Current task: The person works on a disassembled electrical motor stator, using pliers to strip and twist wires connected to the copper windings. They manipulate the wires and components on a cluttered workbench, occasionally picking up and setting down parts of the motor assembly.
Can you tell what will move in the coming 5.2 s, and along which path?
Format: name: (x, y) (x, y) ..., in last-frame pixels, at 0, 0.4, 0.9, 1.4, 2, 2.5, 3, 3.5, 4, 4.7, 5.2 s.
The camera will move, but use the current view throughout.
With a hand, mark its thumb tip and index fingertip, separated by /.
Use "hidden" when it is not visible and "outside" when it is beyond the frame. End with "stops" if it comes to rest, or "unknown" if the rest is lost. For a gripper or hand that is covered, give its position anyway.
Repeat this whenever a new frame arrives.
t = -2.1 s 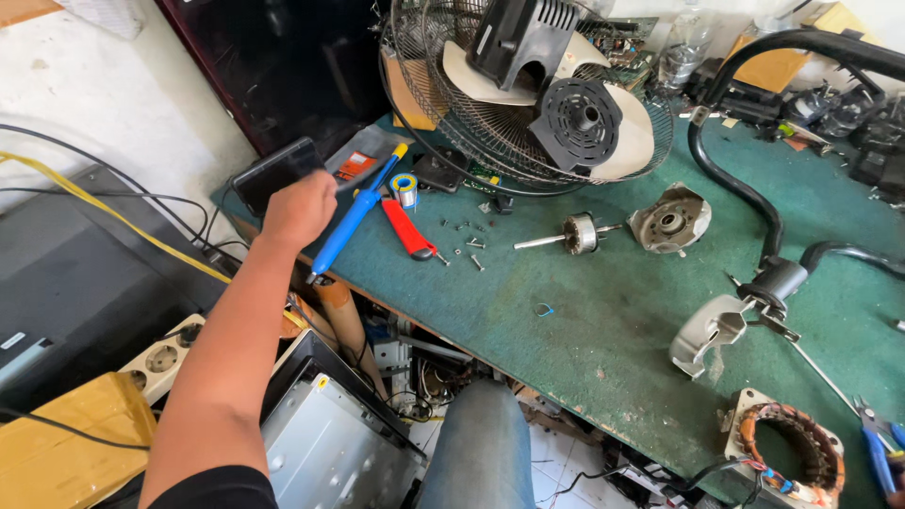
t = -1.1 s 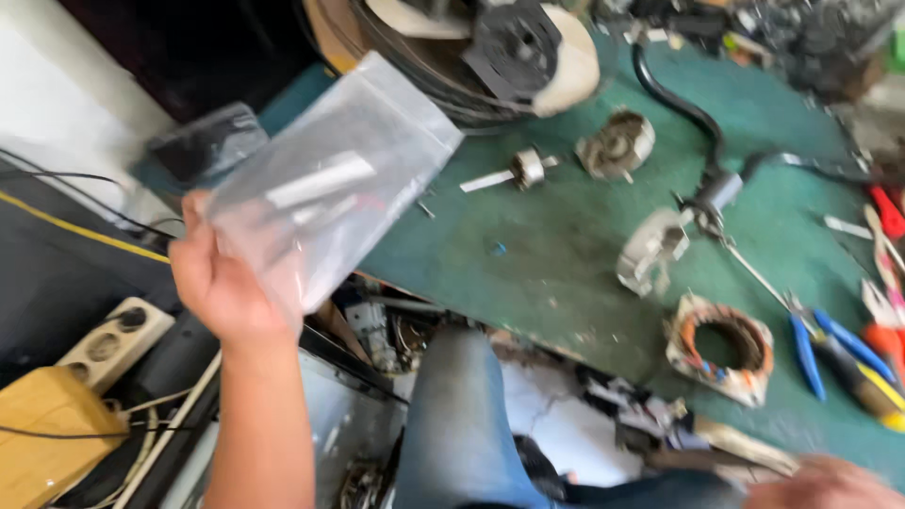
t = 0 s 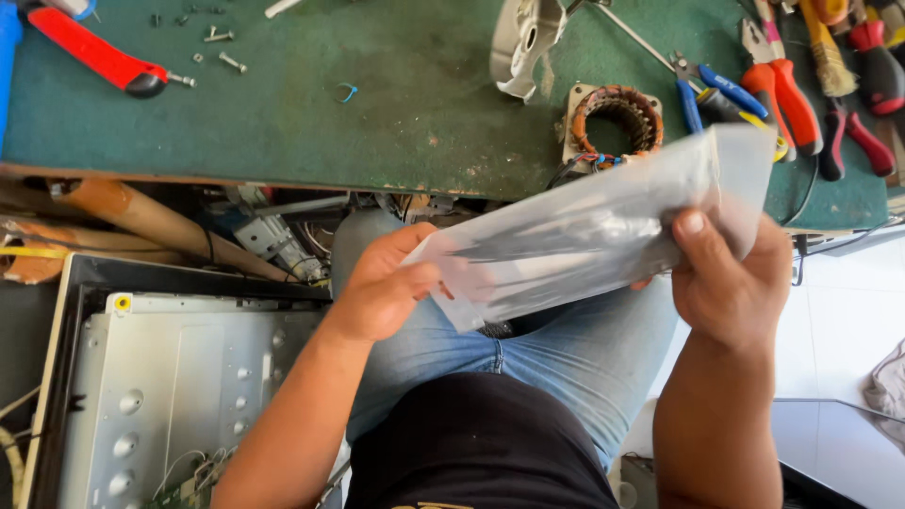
clear plastic bag of zip ties: (594, 230) (508, 231) (389, 162) (409, 175) (341, 82) (401, 69) stops
black zip tie: hidden hidden (520, 264) (522, 259) (558, 305) (582, 303) (557, 287) (657, 263) (654, 265) (680, 276) (716, 266)
left hand: (438, 278)/(453, 260) (469, 289)/(493, 267) (444, 251)/(438, 187) (453, 230)/(448, 180) (319, 91)/(328, 55) (415, 84)/(432, 81) (550, 295)/(570, 283) (636, 173)/(645, 164) (641, 197)/(656, 140) unknown
right hand: (686, 217)/(672, 227) (570, 136)/(562, 123) (509, 288)/(515, 276) (525, 281)/(534, 260) (580, 317)/(578, 321) (595, 307)/(591, 311) (565, 316)/(575, 297) (642, 284)/(641, 277) (650, 277)/(647, 273) (689, 266)/(686, 258) (712, 276)/(723, 262)

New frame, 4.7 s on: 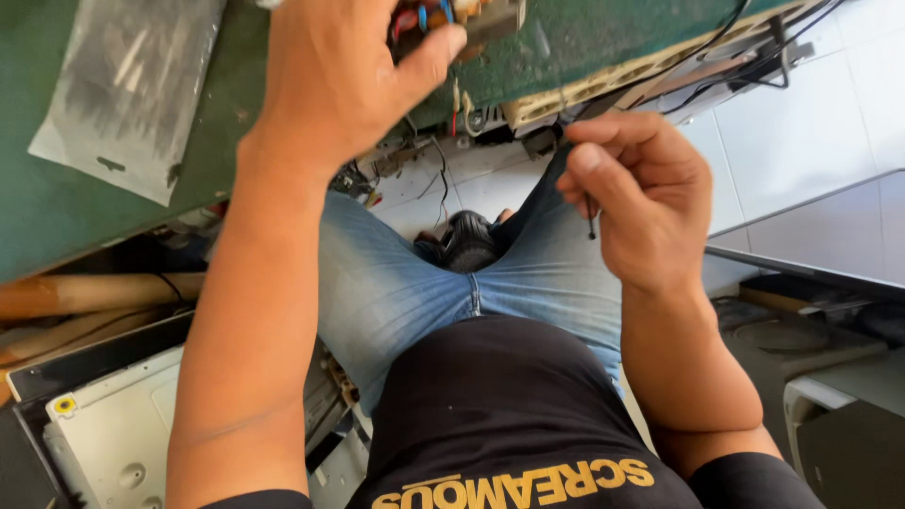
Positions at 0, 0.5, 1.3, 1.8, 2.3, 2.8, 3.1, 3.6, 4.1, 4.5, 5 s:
motor stator with copper windings: hidden hidden (419, 13) (423, 11) outside outside outside outside outside outside outside
black zip tie: (577, 163) (604, 138) (602, 110) (583, 91) (516, 67) (458, 47) (480, 53) (493, 95) (525, 88) (560, 82) (544, 114)
right hand: (583, 146)/(579, 134) (601, 155)/(613, 128) (596, 128)/(614, 106) (572, 109)/(591, 88) (559, 60)/(570, 49) (465, 38)/(473, 30) (493, 57)/(508, 52) (510, 95)/(526, 67) (606, 83)/(604, 53) (577, 142)/(574, 122) (576, 165)/(559, 153)

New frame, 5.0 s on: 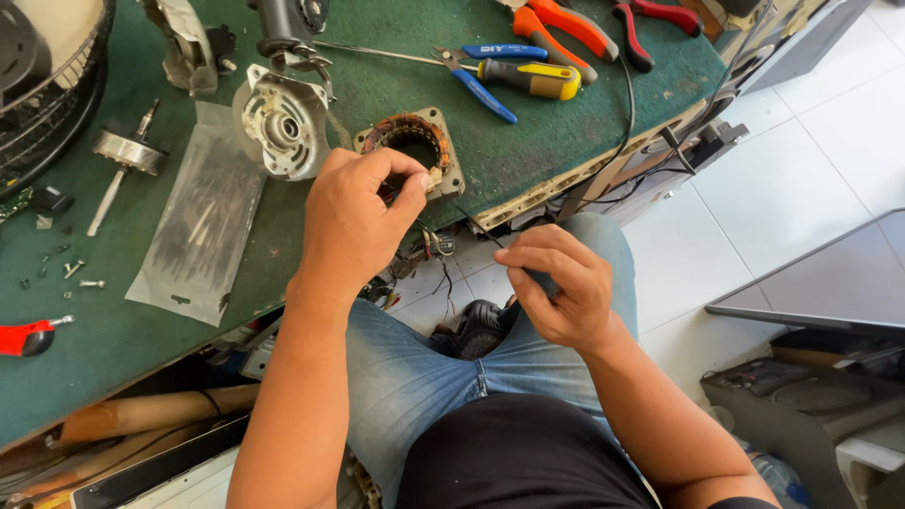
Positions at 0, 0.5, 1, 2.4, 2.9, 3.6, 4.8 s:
motor stator with copper windings: (410, 156) (410, 156) (413, 153) (416, 154) (406, 156) (410, 156) (380, 152)
black zip tie: (481, 229) (469, 219) (458, 219) (436, 201) (427, 181) (430, 198) (423, 183)
left hand: (421, 177)/(420, 181) (422, 177)/(417, 176) (406, 170)/(406, 164) (409, 159)/(406, 135) (408, 143)/(403, 122) (403, 153)/(399, 141) (409, 170)/(428, 161)
right hand: (511, 261)/(497, 254) (494, 253)/(485, 242) (489, 260)/(481, 251) (455, 219)/(442, 203) (435, 190)/(434, 177) (452, 222)/(448, 215) (432, 185)/(441, 178)

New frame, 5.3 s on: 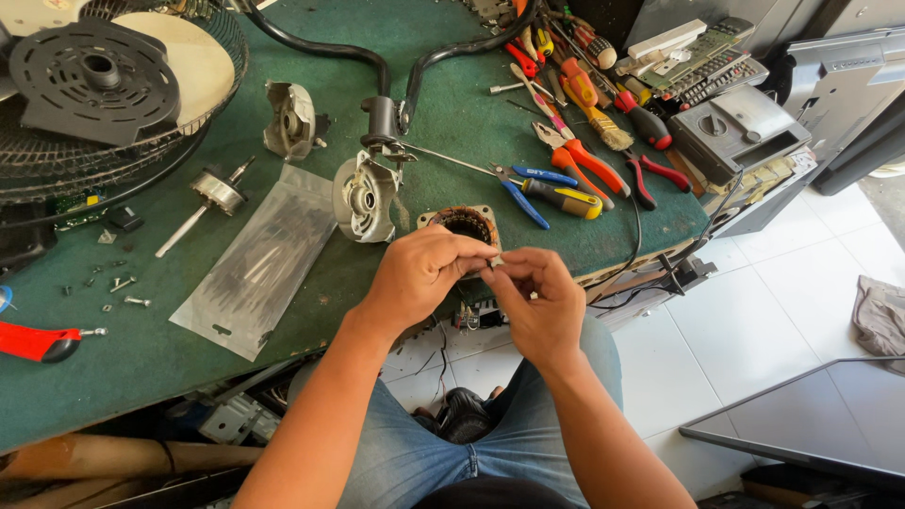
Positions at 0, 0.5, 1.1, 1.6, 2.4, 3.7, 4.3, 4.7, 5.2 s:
blue-handled cutting pliers: (526, 185) (526, 185) (526, 185) (526, 185) (526, 185) (526, 185) (510, 182) (581, 160) (533, 274)
black zip tie: (491, 263) (492, 258) (490, 259) (488, 252) (484, 264) (481, 255) (478, 247) (476, 235) (483, 235)
left hand: (485, 250)/(497, 247) (491, 255)/(498, 249) (480, 245)/(486, 251) (488, 254)/(496, 250) (475, 262)/(471, 267) (481, 253)/(481, 251) (481, 249)/(481, 247) (474, 235)/(473, 234) (482, 233)/(480, 231)
right hand: (489, 270)/(503, 258) (497, 257)/(492, 252) (506, 257)/(507, 253) (493, 254)/(489, 247) (493, 267)/(489, 264) (495, 249)/(488, 248) (506, 202)/(526, 182) (616, 153)/(596, 168) (520, 289)/(529, 249)

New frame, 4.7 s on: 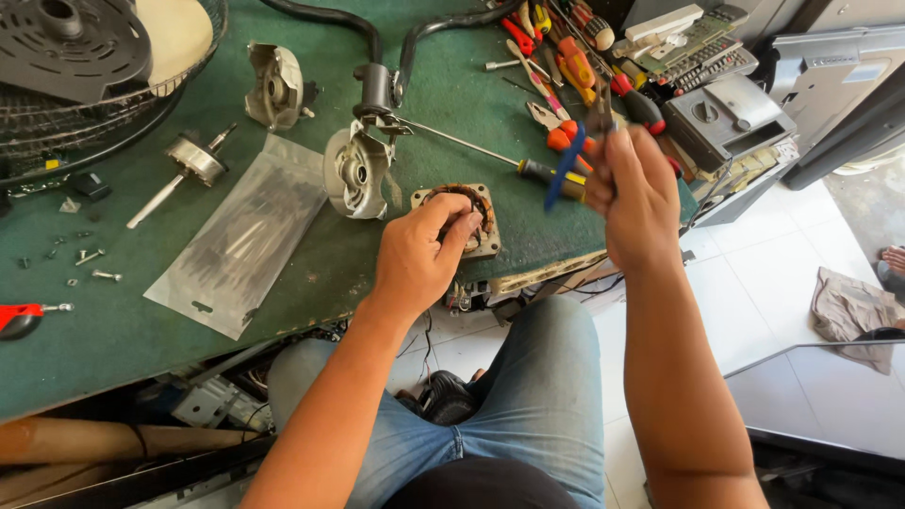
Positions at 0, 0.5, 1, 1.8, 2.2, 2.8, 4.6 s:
motor stator with copper windings: (460, 219) (459, 217) (457, 216) (445, 231) (445, 231) (447, 234) (460, 209)
blue-handled cutting pliers: (583, 141) (531, 256) (516, 257) (568, 194) (531, 151) stops
left hand: (474, 215)/(473, 214) (484, 212)/(482, 211) (485, 214)/(487, 209) (451, 267)/(451, 257) (477, 369)/(475, 358) (408, 247)/(406, 241) (421, 229)/(417, 197)
right hand: (620, 135)/(598, 149) (517, 271)/(528, 230) (507, 263)/(509, 237) (559, 201)/(563, 170) unknown

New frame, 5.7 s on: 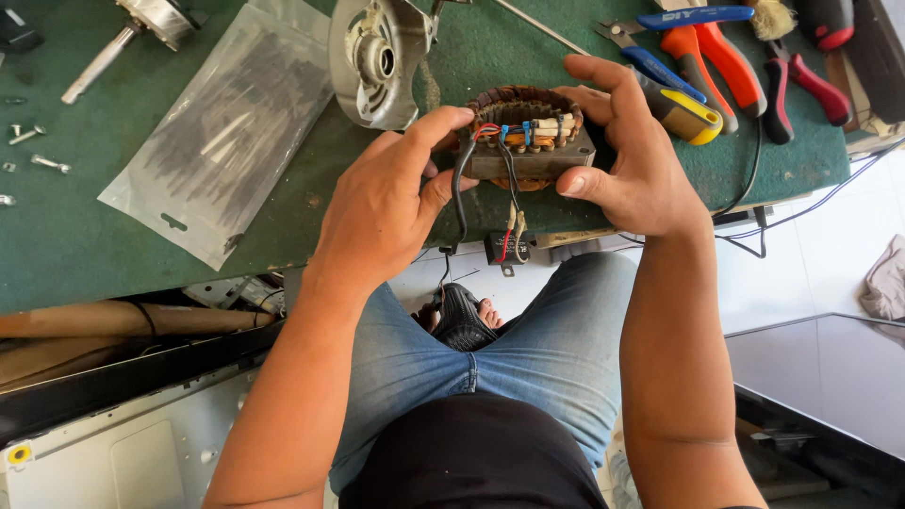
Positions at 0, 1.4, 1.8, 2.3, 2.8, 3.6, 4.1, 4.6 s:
black zip tie: hidden hidden hidden (217, 242) (64, 231) (468, 331) (525, 293) (595, 228)
left hand: (454, 173)/(461, 116) (359, 176)/(384, 130) (166, 200)/(174, 194) (201, 253)/(202, 265) (25, 263)/(30, 259) (427, 339)/(431, 342) (518, 280)/(489, 260) (516, 223)/(464, 136)
right hand: (571, 188)/(574, 67) (536, 213)/(564, 62) (580, 218)/(574, 63) (553, 220)/(557, 77) (538, 210)/(554, 79) (487, 377)/(494, 342) (535, 290)/(532, 285) (584, 252)/(574, 241)

